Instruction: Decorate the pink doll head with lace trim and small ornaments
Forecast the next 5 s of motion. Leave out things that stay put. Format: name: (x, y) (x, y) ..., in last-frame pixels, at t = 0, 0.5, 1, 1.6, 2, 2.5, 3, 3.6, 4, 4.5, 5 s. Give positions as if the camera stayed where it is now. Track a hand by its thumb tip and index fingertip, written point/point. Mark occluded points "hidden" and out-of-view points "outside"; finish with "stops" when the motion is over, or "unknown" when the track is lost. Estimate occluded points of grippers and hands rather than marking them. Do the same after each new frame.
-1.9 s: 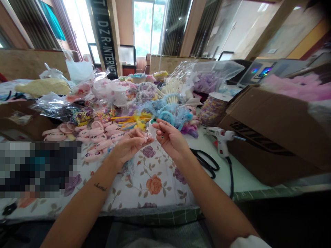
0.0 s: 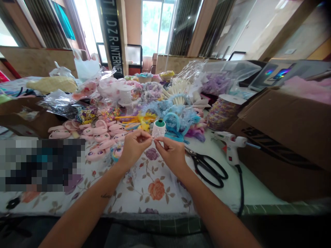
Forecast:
small pearl bead strand on thread: (153, 136) (153, 138) (153, 137) (152, 140) (151, 139) (155, 140) (155, 139) (151, 141) (156, 147) (160, 146) (151, 143)
left hand: (153, 138)/(151, 138) (152, 139)/(150, 139) (153, 138)/(150, 139) (148, 143)/(151, 147) (151, 138)/(147, 139) (155, 140)/(151, 141) (156, 142)/(153, 140) (145, 139)/(147, 141) (151, 154)/(152, 155) (157, 149)/(152, 148) (146, 142)/(149, 145)
right hand: (156, 140)/(153, 140) (156, 141)/(154, 140) (156, 141)/(154, 139) (155, 143)/(152, 142) (154, 143)/(151, 142) (156, 142)/(154, 141) (157, 140)/(154, 142) (155, 145)/(153, 146) (158, 145)/(156, 146) (153, 142)/(152, 147) (155, 146)/(151, 147)

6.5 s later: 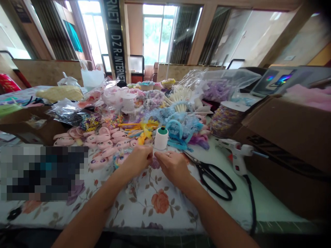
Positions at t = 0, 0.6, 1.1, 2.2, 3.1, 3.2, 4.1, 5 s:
small pearl bead strand on thread: (154, 152) (153, 153) (154, 150) (162, 167) (157, 152) (156, 149) (146, 135) (154, 141)
left hand: (149, 158)/(151, 161) (148, 155)/(151, 157) (152, 148)/(150, 149) (159, 174)/(157, 170) (157, 152)/(153, 152) (156, 148)/(153, 148) (145, 138)/(144, 138) (153, 142)/(151, 143)
right hand: (159, 156)/(155, 158) (158, 157)/(154, 161) (156, 156)/(155, 162) (161, 160)/(160, 164) (159, 156)/(157, 158) (159, 155)/(155, 159) (164, 153)/(165, 154) (158, 164)/(157, 157)

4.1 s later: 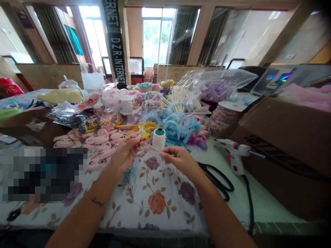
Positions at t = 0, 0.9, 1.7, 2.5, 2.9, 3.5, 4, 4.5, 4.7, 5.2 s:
small pearl bead strand on thread: (142, 136) (149, 142) (157, 148) (150, 143) (148, 141) (137, 134) (134, 128) (128, 126) (127, 126) (145, 136)
left hand: (141, 139)/(140, 139) (149, 143)/(147, 144) (155, 152)/(155, 152) (149, 149)/(149, 148) (147, 142)/(145, 143) (136, 135)/(134, 135) (133, 132)/(130, 133) (129, 131)/(126, 131) (128, 130)/(125, 131) (144, 139)/(143, 140)
right hand: (159, 153)/(161, 155) (152, 165)/(152, 158) (150, 166)/(154, 149) (152, 158)/(152, 142) (155, 160)/(145, 150) (162, 149)/(160, 139) (181, 155)/(175, 156) (199, 155)/(193, 156) (198, 156)/(191, 157) (187, 137)/(183, 133)

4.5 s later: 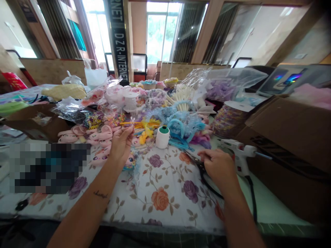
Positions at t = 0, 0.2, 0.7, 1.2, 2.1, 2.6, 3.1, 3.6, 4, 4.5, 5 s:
small pearl bead strand on thread: (133, 123) (132, 123) (150, 133) (154, 136) (154, 138) (158, 145) (156, 142) (152, 140) (157, 143) (145, 130) (150, 132)
left hand: (134, 128)/(131, 128) (133, 127)/(129, 128) (149, 136)/(147, 137) (152, 138)/(151, 140) (154, 139)/(151, 140) (159, 147)/(160, 145) (154, 141)/(153, 143) (152, 139)/(150, 143) (157, 145)/(155, 143) (145, 134)/(143, 132) (150, 137)/(148, 136)
right hand: (204, 154)/(197, 155) (202, 155)/(195, 156) (194, 136)/(189, 132) (158, 145)/(153, 145) (159, 145)/(154, 147) (161, 145)/(159, 147) (159, 146)/(157, 150) (153, 150)/(151, 155) (161, 145)/(160, 149) (176, 152)/(172, 139) (176, 135)/(171, 132)

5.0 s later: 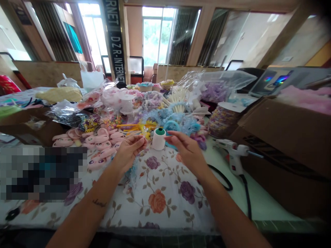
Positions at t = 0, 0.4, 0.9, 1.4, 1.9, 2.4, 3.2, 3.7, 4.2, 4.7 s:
small pearl bead strand on thread: (145, 134) (142, 133) (144, 134) (155, 145) (154, 147) (146, 140) (135, 130) (130, 127) (126, 124) (145, 133)
left hand: (146, 140)/(144, 138) (143, 138)/(141, 136) (143, 140)/(142, 139) (150, 147)/(149, 146) (153, 150)/(149, 151) (147, 142)/(145, 143) (130, 134)/(130, 132) (128, 130)/(126, 129) (124, 129)/(123, 128) (143, 137)/(141, 137)
right hand: (172, 137)/(166, 133) (142, 164)/(140, 169) (164, 154)/(156, 151) (150, 158)/(153, 142) (152, 157)/(154, 139) (152, 156)/(145, 144) (159, 149)/(158, 136) (173, 154)/(169, 158) (194, 157)/(191, 159) (156, 146)/(152, 138)

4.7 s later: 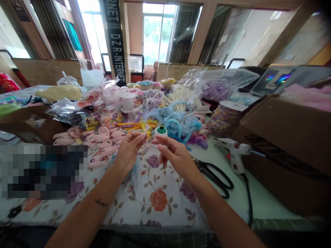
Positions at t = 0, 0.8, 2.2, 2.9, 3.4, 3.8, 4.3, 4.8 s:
small pearl bead strand on thread: (147, 132) (147, 135) (155, 142) (156, 147) (155, 147) (152, 144) (153, 145) (152, 152)
left hand: (145, 136)/(143, 135) (145, 136)/(142, 137) (153, 146)/(155, 141) (157, 149)/(157, 146) (156, 146)/(155, 146) (155, 146)/(153, 148) (153, 145)/(152, 144) (155, 149)/(152, 149)
right hand: (158, 144)/(154, 137) (149, 150)/(143, 152) (163, 147)/(159, 150) (166, 147)/(163, 150) (164, 148)/(162, 152) (166, 148)/(164, 152) (162, 152)/(162, 157) (173, 161)/(170, 163)

